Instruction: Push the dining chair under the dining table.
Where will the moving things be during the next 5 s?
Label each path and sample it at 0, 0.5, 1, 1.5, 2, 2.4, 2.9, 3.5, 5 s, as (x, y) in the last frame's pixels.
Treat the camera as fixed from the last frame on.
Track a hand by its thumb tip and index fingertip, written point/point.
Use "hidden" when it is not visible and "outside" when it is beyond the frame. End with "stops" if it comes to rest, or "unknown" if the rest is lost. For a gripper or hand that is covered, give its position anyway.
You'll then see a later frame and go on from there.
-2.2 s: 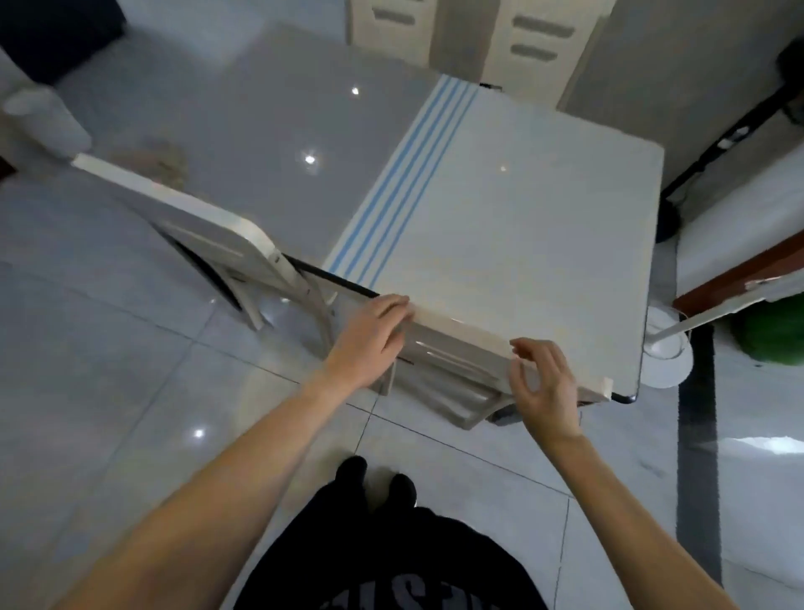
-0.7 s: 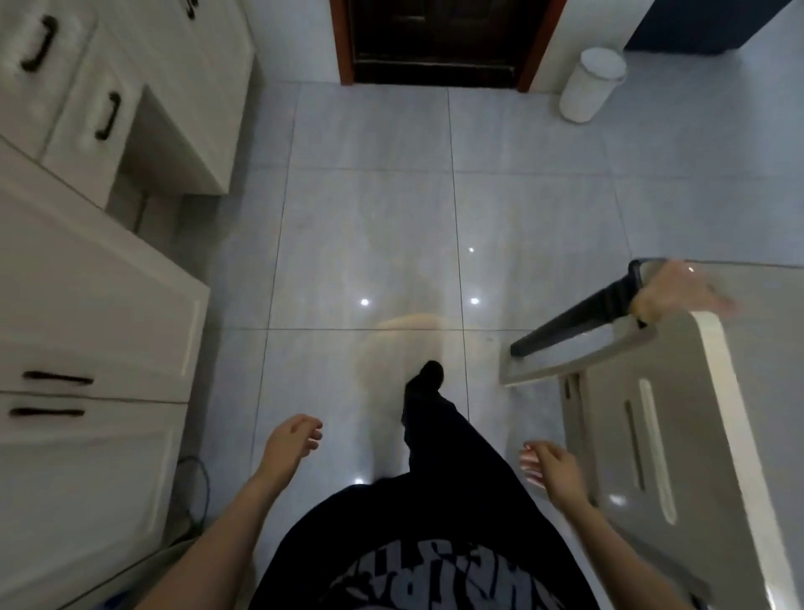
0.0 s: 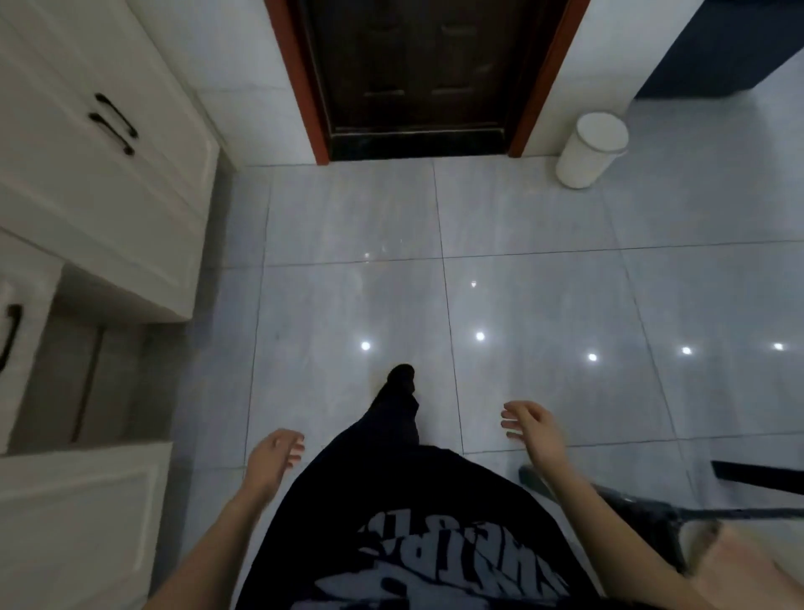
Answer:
left hand: (296, 440)/(305, 448) (430, 228)/(432, 238) (522, 165)/(523, 174) (662, 116)/(658, 123) outside outside outside outside outside
right hand: (513, 408)/(503, 411) (583, 346)/(572, 347) (691, 243)/(682, 243) (798, 225)/(790, 222) outside outside outside outside outside

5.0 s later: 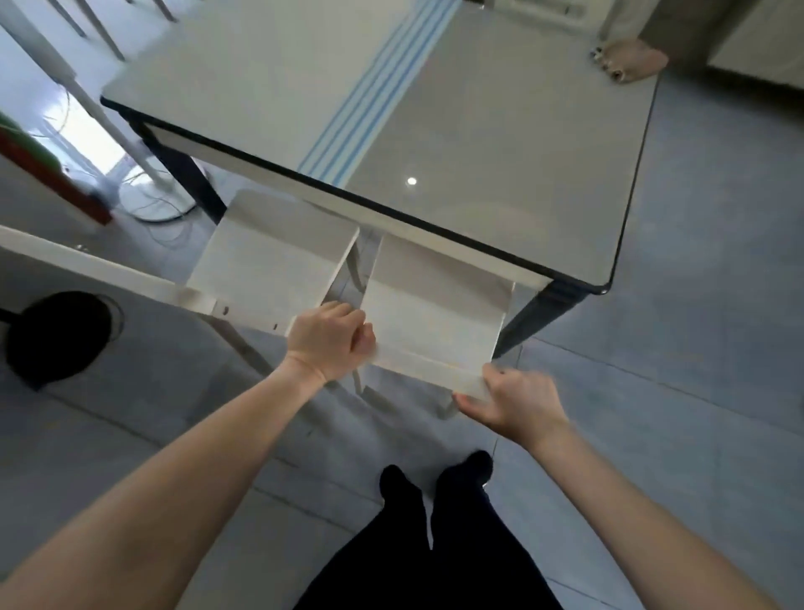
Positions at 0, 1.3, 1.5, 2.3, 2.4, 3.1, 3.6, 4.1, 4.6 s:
white wooden dining chair: (425, 340) (434, 344) (433, 345) (435, 317) (446, 315) (445, 289) (452, 277) (450, 282) (442, 281)
left hand: (362, 321)/(349, 338) (384, 317)/(372, 320) (387, 315)/(375, 320) (402, 261)/(384, 279) (416, 255)/(398, 274) (415, 215)/(397, 233) (425, 201)/(406, 221) (419, 208)/(402, 227) (412, 210)/(403, 224)
right hand: (457, 396)/(497, 392) (508, 371)/(515, 407) (510, 374)/(516, 400) (518, 300)/(523, 336) (534, 295)/(539, 325) (531, 263)/(535, 294) (538, 239)/(547, 272) (532, 246)/(538, 279) (524, 246)/(528, 280)

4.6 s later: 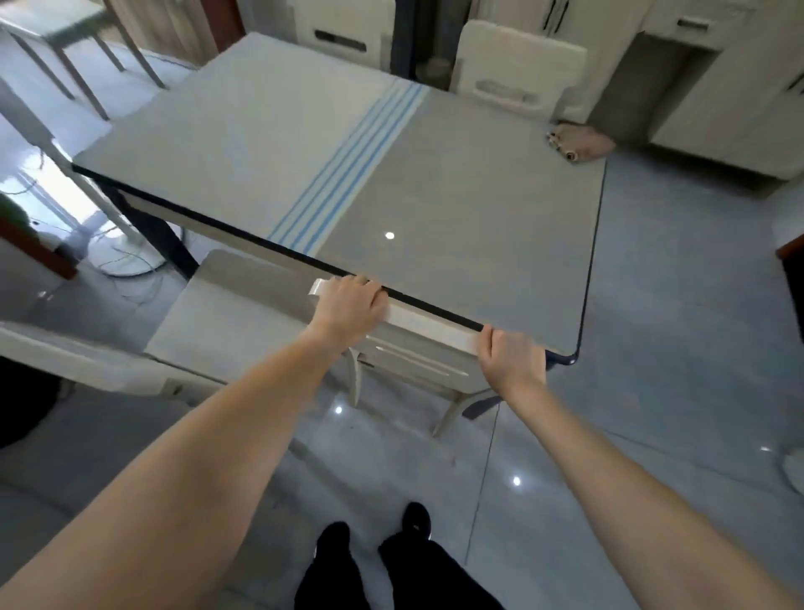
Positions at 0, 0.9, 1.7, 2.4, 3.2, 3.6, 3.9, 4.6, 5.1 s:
white wooden dining chair: (412, 350) (430, 355) stops
white wooden dining chair: (195, 346) (195, 346) (157, 332) (152, 329) (181, 288) (175, 276) (166, 264) (161, 238) (158, 233)
left hand: (377, 290)/(369, 301) (147, 603)/(165, 593) outside outside (54, 208)/(63, 233) (54, 191)/(57, 217) (40, 176)/(51, 204) (69, 156)/(73, 178) (78, 157)/(78, 178)
right hand: (488, 326)/(494, 360) (262, 462)/(254, 461) (36, 367)/(85, 356) (35, 353)/(90, 350) (164, 236)/(178, 264) (157, 220)/(178, 254) (163, 215)/(168, 244) (161, 189)/(159, 216) (172, 190)/(167, 217)

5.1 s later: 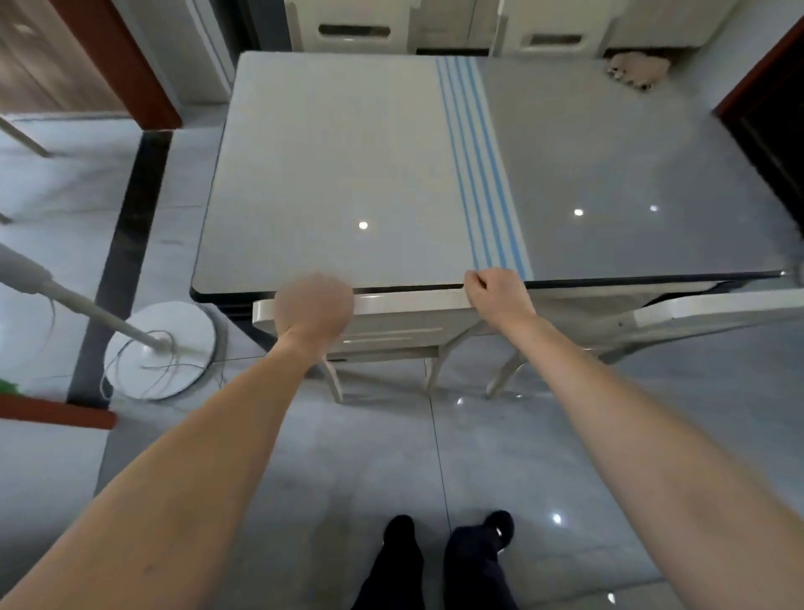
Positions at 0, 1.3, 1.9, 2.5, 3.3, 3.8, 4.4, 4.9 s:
white wooden dining chair: (392, 327) (493, 349) hidden hidden hidden hidden hidden hidden
left hand: (336, 283)/(330, 307) (578, 454)/(578, 467) outside outside outside outside (764, 127)/(768, 128) (707, 75)/(691, 77)
right hand: (473, 274)/(483, 305) outside outside outside outside outside (791, 93)/(789, 97) (706, 27)/(701, 33)

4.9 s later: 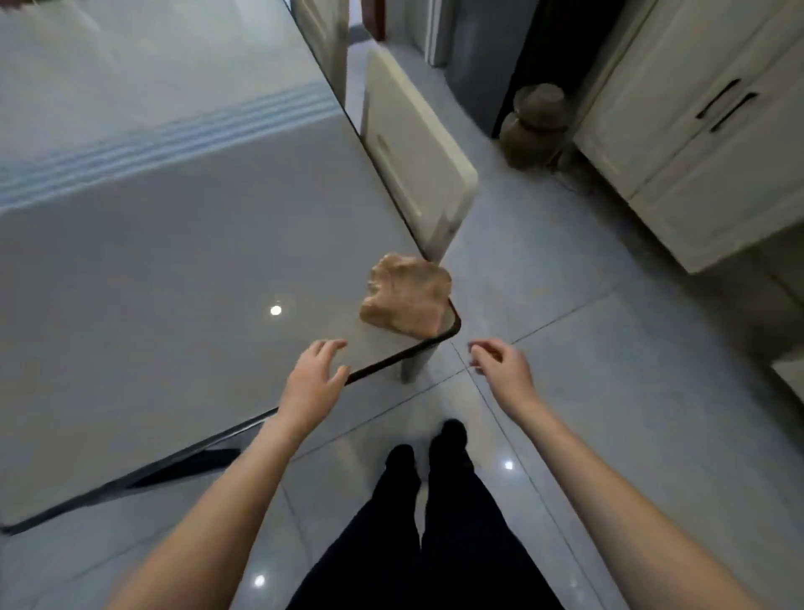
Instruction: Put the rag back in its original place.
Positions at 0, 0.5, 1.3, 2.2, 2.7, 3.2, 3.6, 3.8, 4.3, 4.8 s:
pinkish-brown rag: (407, 296) (400, 297) (516, 346) (699, 532) (766, 421) outside outside outside outside outside
left hand: (345, 366)/(345, 346) (348, 340)/(333, 310) (370, 381)/(376, 382) (542, 390)/(539, 397) (586, 335)/(573, 347) (715, 232)/(712, 240) outside outside outside outside
right hand: (471, 349)/(465, 350) (413, 277)/(428, 265) (529, 348)/(528, 355) (711, 539)/(708, 561) (778, 427)/(790, 444) outside outside outside outside outside

